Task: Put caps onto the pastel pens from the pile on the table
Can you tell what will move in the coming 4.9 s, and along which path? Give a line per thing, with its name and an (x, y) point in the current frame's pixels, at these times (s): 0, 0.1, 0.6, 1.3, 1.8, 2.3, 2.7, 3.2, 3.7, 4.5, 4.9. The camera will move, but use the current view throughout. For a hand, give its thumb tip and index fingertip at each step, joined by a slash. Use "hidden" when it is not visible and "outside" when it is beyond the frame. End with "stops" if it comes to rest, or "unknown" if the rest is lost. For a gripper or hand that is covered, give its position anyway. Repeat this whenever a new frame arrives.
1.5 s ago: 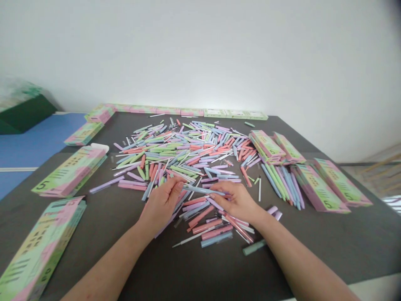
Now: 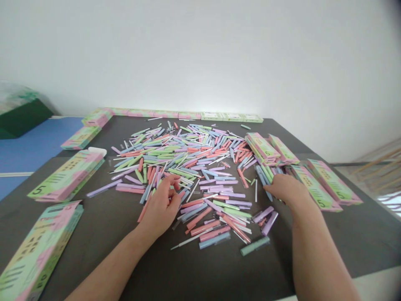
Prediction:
light blue pen barrel: hidden hidden hidden (206, 166) (189, 189) hidden hidden hidden (184, 189) (190, 185) (190, 188)
left hand: (179, 193)/(182, 182) (179, 193)/(181, 182) (174, 192)/(179, 181) (177, 192)/(180, 181) (185, 193)/(191, 180) (177, 192)/(182, 182) (176, 193)/(182, 183) (177, 193)/(182, 183) (183, 191)/(188, 181) (184, 191)/(185, 187) (185, 193)/(187, 189)
right hand: (267, 185)/(272, 186) (267, 183)/(271, 185) (219, 175)/(216, 177) (206, 169)/(205, 174) (192, 196)/(187, 197) (204, 175)/(203, 175) (210, 161)/(207, 159) (210, 165)/(210, 163) (192, 192)/(185, 193) (201, 183)/(202, 181) (203, 183)/(200, 181)

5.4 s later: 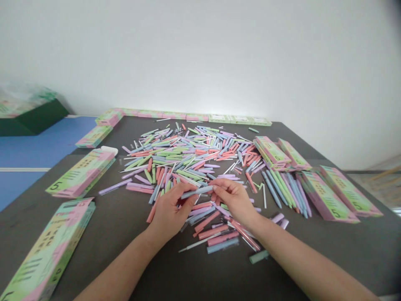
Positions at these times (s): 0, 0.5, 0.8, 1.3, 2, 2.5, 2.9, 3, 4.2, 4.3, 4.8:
light blue pen barrel: (198, 191) (191, 193) (189, 190) (186, 187) (177, 180) (178, 181) (178, 181) (180, 182) (184, 182) (184, 182) (190, 187)
white ink refill: hidden hidden hidden hidden hidden hidden (201, 175) (196, 181) (191, 194) (191, 194) (196, 192)
left hand: (195, 196)/(196, 192) (195, 198)/(196, 193) (188, 188)/(189, 188) (195, 194)/(195, 191) (187, 184)/(189, 189) (188, 184)/(190, 189) (187, 185)/(190, 190) (189, 187)/(191, 193) (193, 189)/(193, 195) (193, 188)/(193, 195) (198, 194)/(198, 206)
right hand: (211, 188)/(208, 187) (202, 206)/(197, 197) (200, 203)/(196, 199) (198, 202)/(196, 206) (211, 177)/(207, 177) (207, 177)/(206, 180) (203, 185)/(203, 191) (197, 193)/(199, 198) (231, 171)/(228, 171) (231, 171)/(228, 172) (223, 167)/(222, 170)

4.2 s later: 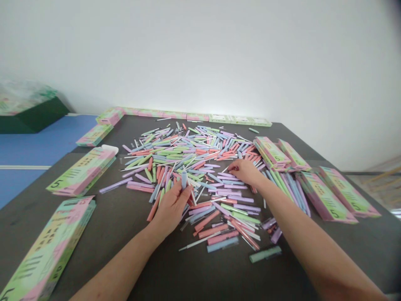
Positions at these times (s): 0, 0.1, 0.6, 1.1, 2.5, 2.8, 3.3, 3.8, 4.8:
light blue pen barrel: (184, 181) (184, 181) (191, 186) (198, 194) (200, 197) (200, 198) (200, 198) (196, 192) (203, 201)
white ink refill: (192, 193) (192, 193) (196, 191) (206, 193) (212, 197) (213, 197) (213, 198) (230, 181) (217, 192)
left hand: (193, 188)/(194, 194) (193, 187)/(193, 195) (199, 193)/(198, 205) (205, 201)/(199, 212) (207, 206)/(198, 217) (206, 205)/(198, 217) (207, 206)/(199, 217) (202, 199)/(202, 206) (205, 206)/(204, 213)
right hand: (231, 171)/(228, 171) (231, 171)/(228, 172) (223, 167)/(222, 169) (224, 179)/(219, 177) (226, 185)/(221, 185) (224, 190)/(219, 189) (218, 195)/(216, 195) (243, 174)/(240, 174) (222, 188)/(221, 189)

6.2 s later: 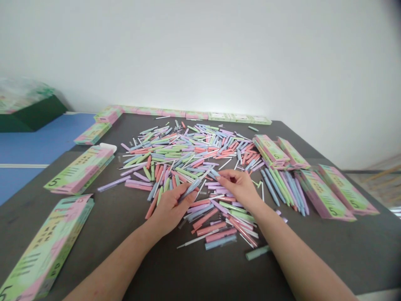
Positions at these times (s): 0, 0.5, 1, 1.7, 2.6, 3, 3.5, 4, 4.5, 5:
light blue pen barrel: (192, 187) (199, 192) (199, 195) (200, 198) (201, 199) (200, 197) stops
light blue pen tip section: (215, 174) (243, 170) (227, 181) (227, 188) (226, 191) (224, 187) (224, 190) (225, 189) (224, 186) (222, 190)
left hand: (197, 193)/(198, 195) (199, 197)/(199, 203) (201, 199)/(201, 205) (204, 203)/(206, 204) (203, 204)/(206, 203) (201, 202)/(204, 199) stops
right hand: (217, 178)/(216, 178) (239, 171)/(237, 169) (224, 186)/(223, 181) (219, 195)/(219, 191) (217, 190)/(220, 201) (224, 194)/(223, 187) (221, 189)/(226, 198) (223, 195)/(223, 188) (222, 193)/(221, 187) (222, 187)/(226, 198)

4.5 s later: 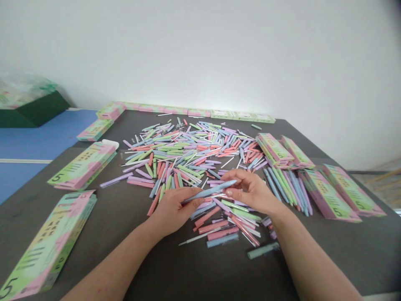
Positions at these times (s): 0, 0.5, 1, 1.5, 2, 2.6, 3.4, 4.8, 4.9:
light blue pen tip section: (227, 184) (225, 188) (226, 187) (227, 188) (225, 189) (225, 189) (235, 186) (231, 189) (232, 190)
right hand: (225, 191)/(224, 185) (225, 185)/(229, 197) (222, 192)/(219, 189) (224, 192)/(221, 191) (225, 185)/(230, 199) (225, 186)/(229, 197) (229, 193)/(229, 186) (223, 196)/(222, 192) (222, 199)/(221, 192)

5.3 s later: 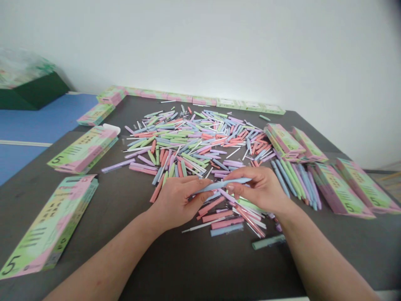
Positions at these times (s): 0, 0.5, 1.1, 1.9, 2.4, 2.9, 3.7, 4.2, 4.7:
light blue pen barrel: (209, 188) (209, 185) (208, 185) (203, 189) (214, 174) (208, 179) (210, 178) (209, 185) (209, 186)
light blue pen tip section: (237, 181) (238, 180) (238, 179) (235, 186) (245, 175) (239, 180) (243, 177) (236, 180) (232, 181)
left hand: (212, 194)/(217, 186) (211, 192)/(215, 186) (212, 191)/(215, 186) (212, 195)/(207, 190) (198, 177)/(206, 169) (205, 184)/(207, 178) (204, 182)/(206, 177) (208, 190)/(213, 184) (208, 191)/(215, 184)
right hand: (226, 187)/(224, 183) (227, 185)/(224, 182) (228, 182)/(225, 184) (225, 192)/(217, 189) (237, 179)/(230, 176) (231, 184)/(223, 178) (234, 182)/(231, 177) (225, 182)/(223, 185) (227, 186)/(225, 178)

